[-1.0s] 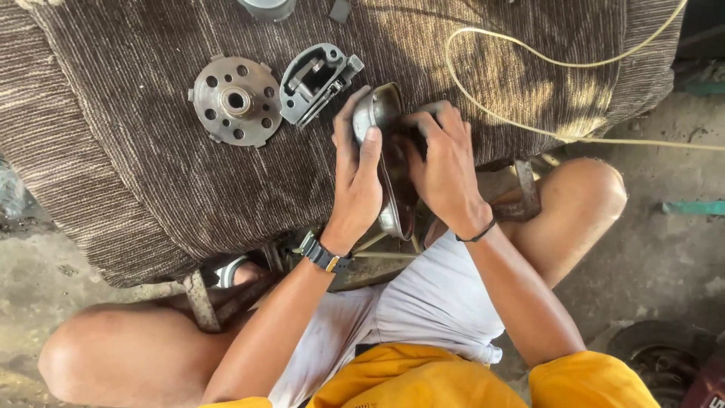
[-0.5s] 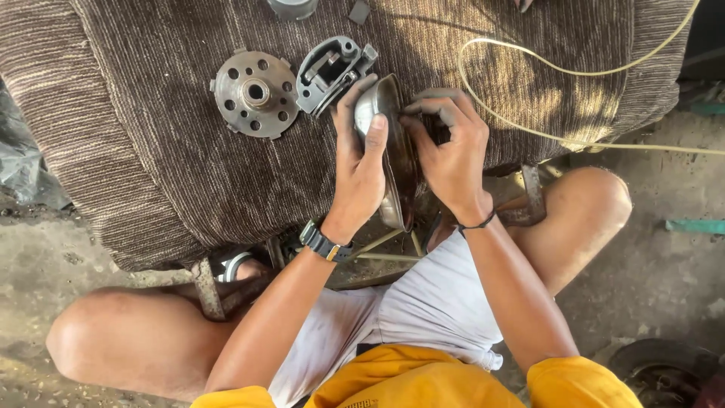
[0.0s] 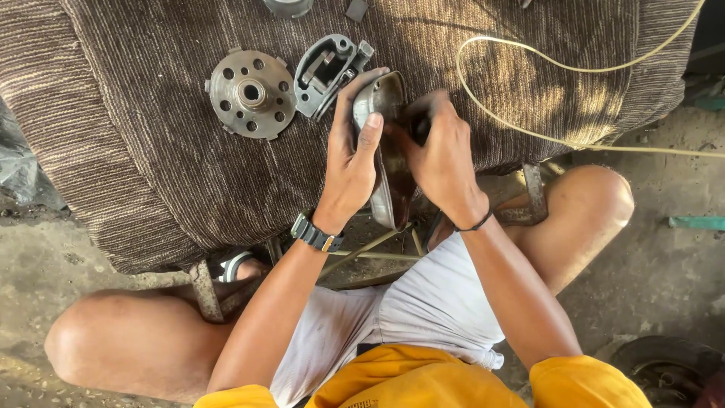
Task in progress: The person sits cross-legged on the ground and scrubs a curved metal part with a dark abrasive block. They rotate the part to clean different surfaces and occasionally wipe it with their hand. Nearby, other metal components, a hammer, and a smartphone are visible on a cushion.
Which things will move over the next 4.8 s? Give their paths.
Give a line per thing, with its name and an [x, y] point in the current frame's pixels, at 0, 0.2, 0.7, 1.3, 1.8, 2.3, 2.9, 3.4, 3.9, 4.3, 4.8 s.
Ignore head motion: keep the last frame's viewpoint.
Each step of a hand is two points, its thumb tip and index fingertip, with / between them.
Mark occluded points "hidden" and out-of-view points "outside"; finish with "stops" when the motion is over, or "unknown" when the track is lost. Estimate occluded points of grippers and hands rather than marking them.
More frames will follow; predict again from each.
dark abrasive block: [419, 128] [426, 127] [433, 151] [424, 150] [429, 149] [434, 136] [408, 145] [408, 144] [405, 149] [406, 136] [410, 138]
left hand: [381, 115]/[381, 73] [385, 116]/[381, 75] [375, 112]/[377, 81] [373, 113]/[376, 81] [370, 115]/[372, 84] [362, 115]/[361, 84] [367, 121]/[355, 95] [358, 121]/[350, 104] [353, 119]/[352, 104] [355, 123]/[353, 97] [355, 121]/[350, 91]
right hand: [391, 130]/[412, 115] [400, 133]/[421, 116] [412, 138]/[412, 124] [405, 147]/[405, 129] [406, 144]/[409, 138] [413, 129]/[401, 114] [389, 141]/[383, 126] [389, 149]/[381, 133] [391, 145]/[381, 138] [386, 142]/[394, 121] [381, 146]/[396, 129]

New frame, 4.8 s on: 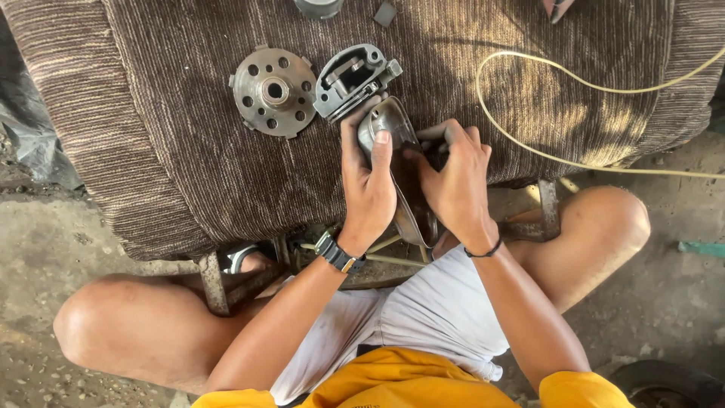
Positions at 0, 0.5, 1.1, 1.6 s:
curved shiny metal cover: [403, 170] [404, 168] [404, 170] [411, 185]
right hand: [404, 158]/[420, 141] [405, 152]/[414, 146] [414, 171]/[433, 144] [414, 158]/[428, 147]

